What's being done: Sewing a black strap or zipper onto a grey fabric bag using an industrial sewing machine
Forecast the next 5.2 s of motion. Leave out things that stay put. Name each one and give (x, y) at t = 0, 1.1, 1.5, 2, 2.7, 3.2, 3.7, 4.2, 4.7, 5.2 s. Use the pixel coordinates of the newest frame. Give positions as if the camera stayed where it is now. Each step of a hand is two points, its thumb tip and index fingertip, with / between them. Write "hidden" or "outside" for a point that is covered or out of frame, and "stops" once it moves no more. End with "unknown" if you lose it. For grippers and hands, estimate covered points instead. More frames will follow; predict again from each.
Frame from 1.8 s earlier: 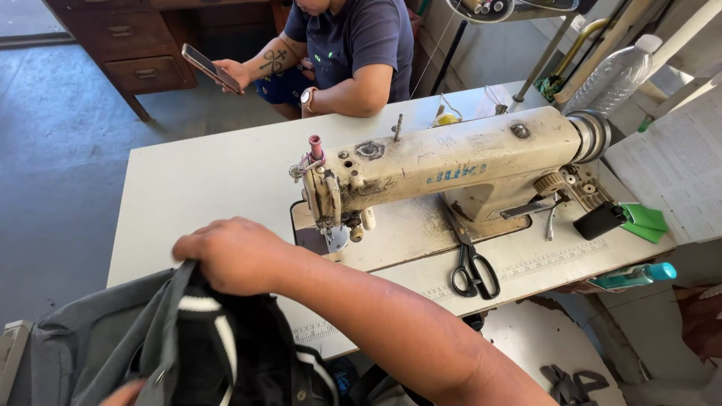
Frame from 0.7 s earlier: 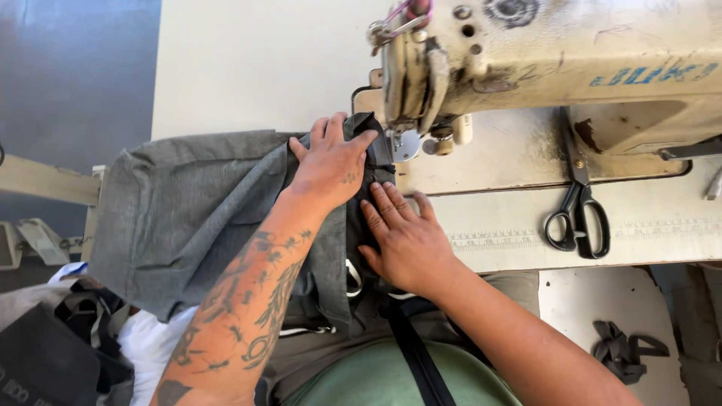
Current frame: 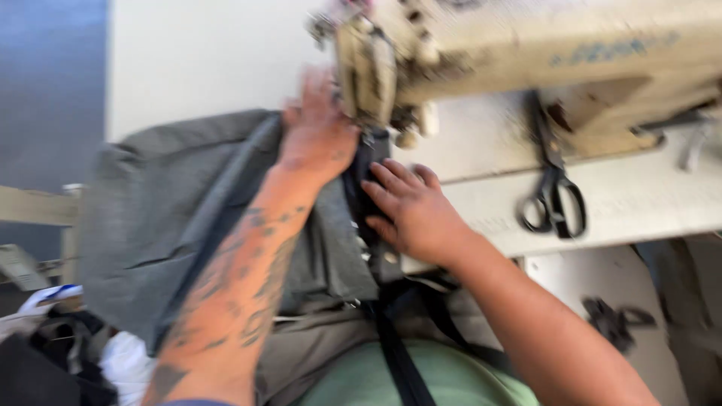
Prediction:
long black zipper tape: (397, 355) (472, 357) outside (359, 256) (373, 272) (383, 286) (387, 293) (390, 301) (400, 305) (412, 297)
left hand: (347, 127)/(345, 90) (381, 373)/(367, 363) outside (340, 219)/(305, 252) (380, 282)/(346, 306) (388, 296)/(374, 302) (374, 294)/(348, 315) (335, 301)/(356, 288) (376, 286)/(369, 299) (271, 272)/(231, 245)
right hand: (373, 218)/(371, 178) (591, 381)/(574, 366) outside (381, 296)/(366, 282) (379, 311)/(369, 285) (377, 319)/(366, 315) (383, 315)/(379, 317) (387, 309)/(378, 318) (395, 297)/(383, 296) (420, 267)/(399, 273)

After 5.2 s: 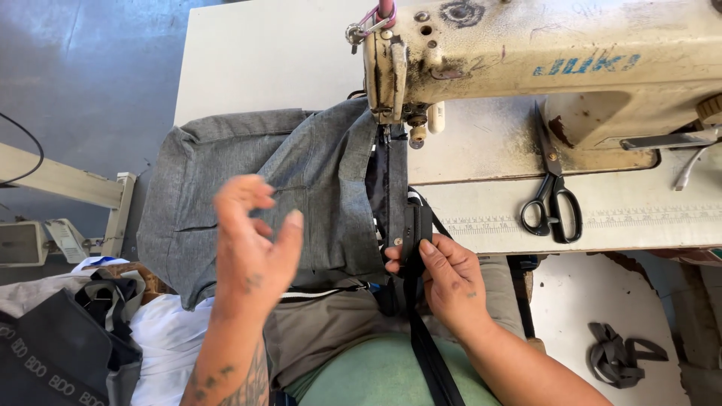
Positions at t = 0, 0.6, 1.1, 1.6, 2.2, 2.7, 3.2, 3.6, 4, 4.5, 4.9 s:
grey fabric bag: (282, 197) (282, 197) (282, 197) (282, 197) (282, 197) (282, 197) (269, 197) stops
long black zipper tape: (414, 271) (415, 263) (385, 298) (391, 256) (390, 241) (397, 250) (396, 239) (395, 238) (397, 239) (397, 222) (395, 216)
left hand: (302, 221)/(276, 193) (377, 259)/(373, 270) (374, 250)/(377, 245) (374, 198)/(373, 211) (382, 174)/(384, 196) (377, 180)/(369, 202) (382, 161)/(394, 151) (387, 174)/(394, 164) (391, 187)/(388, 167) (390, 185)/(390, 162) (389, 186)/(388, 158)
right hand: (423, 244)/(405, 249) (428, 235)/(420, 250) (379, 271)/(371, 255) (379, 263)/(394, 251) (392, 238)/(386, 241) (382, 250)/(390, 244) (396, 208)/(394, 199) (394, 205)/(392, 195) (396, 204)/(395, 194) (393, 226)/(390, 215) (392, 225)/(391, 213)

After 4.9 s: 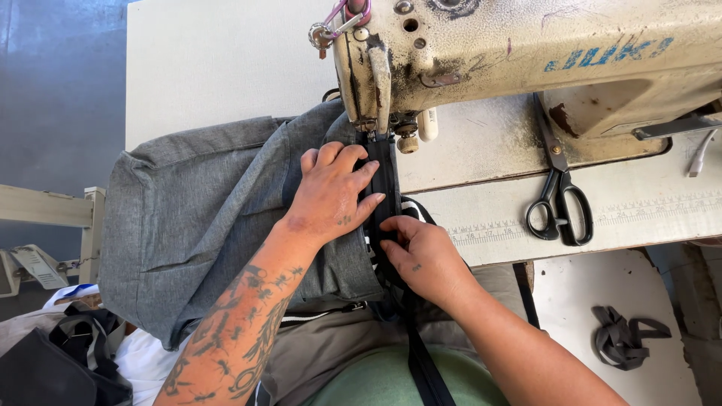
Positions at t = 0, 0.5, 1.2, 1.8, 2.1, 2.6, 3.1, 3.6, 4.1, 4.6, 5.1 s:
grey fabric bag: (243, 220) (240, 231) (241, 233) (242, 234) (240, 231) (244, 234) (243, 234) (244, 233) (243, 233) (241, 230) (242, 221)
left hand: (379, 199)/(375, 167) (383, 221)/(376, 180) (382, 220)/(372, 180) (380, 220)/(371, 177) (376, 224)/(369, 182) (380, 220)/(368, 188) (381, 221)/(370, 180) (381, 220)/(370, 182) (380, 219)/(370, 179) (378, 219)/(366, 172) (378, 210)/(367, 165)
right hand: (386, 243)/(384, 228) (399, 262)/(386, 246) (397, 264)/(384, 251) (395, 246)/(394, 231) (383, 159)/(391, 152) (391, 189)/(393, 191) (390, 173)/(389, 166) (391, 173)/(387, 168) (388, 177)/(390, 161) (389, 204)/(381, 180) (392, 199)/(381, 171)

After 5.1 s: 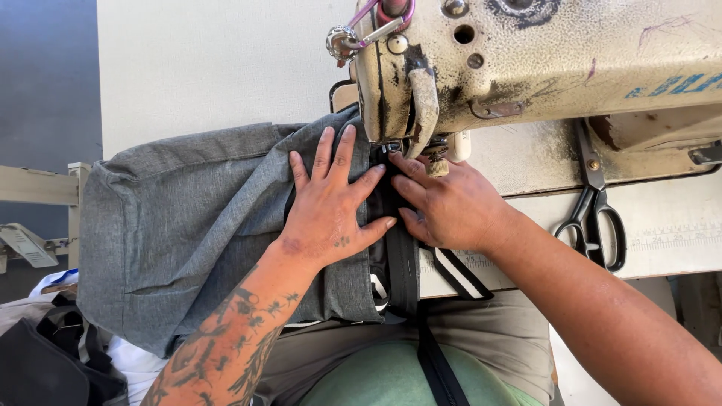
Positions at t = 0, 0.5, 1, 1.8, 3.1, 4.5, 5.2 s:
left hand: (389, 223)/(377, 172) (389, 208)/(376, 158) (388, 207)/(377, 160) (386, 226)/(384, 176) stops
right hand: (405, 210)/(393, 178) (402, 192)/(395, 158) (404, 191)/(393, 161) (401, 185)/(388, 156) (414, 185)/(409, 162) (396, 154)/(416, 125) (407, 181)/(400, 158)

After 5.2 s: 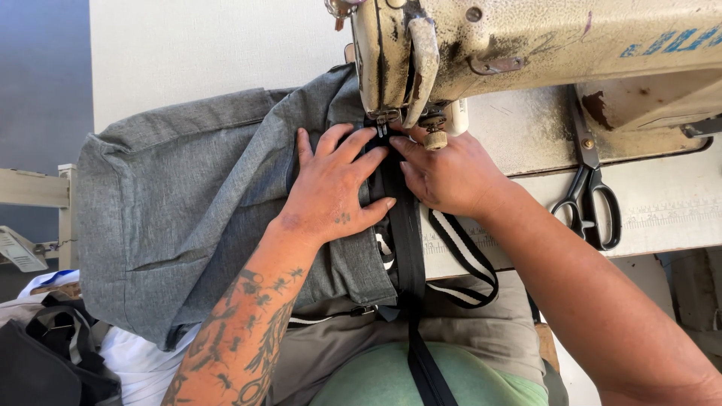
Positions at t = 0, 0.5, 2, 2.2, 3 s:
right hand: (405, 165)/(397, 142) (407, 184)/(398, 150) (651, 144)/(709, 113) unknown

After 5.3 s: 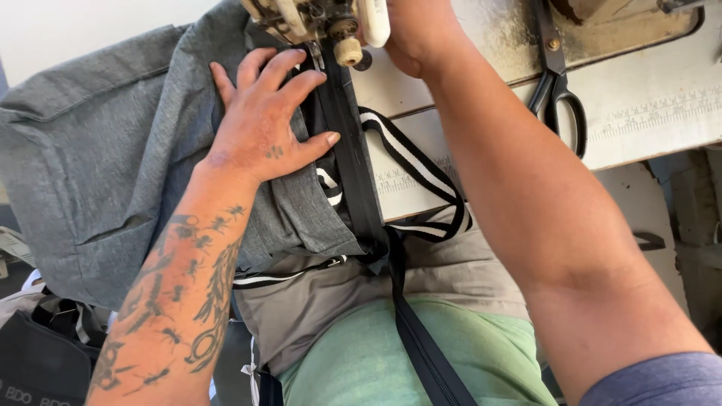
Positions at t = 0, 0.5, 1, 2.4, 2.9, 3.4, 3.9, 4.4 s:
grey fabric bag: (169, 158) (174, 163) (175, 164) (180, 171) (165, 179) (162, 173) stops
long black zipper tape: (361, 197) (359, 193) (357, 191) (354, 183) (351, 181) stops
black-handled scissors: (554, 81) (554, 81) (554, 81) (554, 81) (554, 81) (550, 57) (511, 55) (511, 55)
left hand: (331, 138)/(322, 81) (327, 141)/(320, 81) (326, 139)/(315, 82) (326, 139)/(314, 85) (325, 159)/(313, 121) unknown

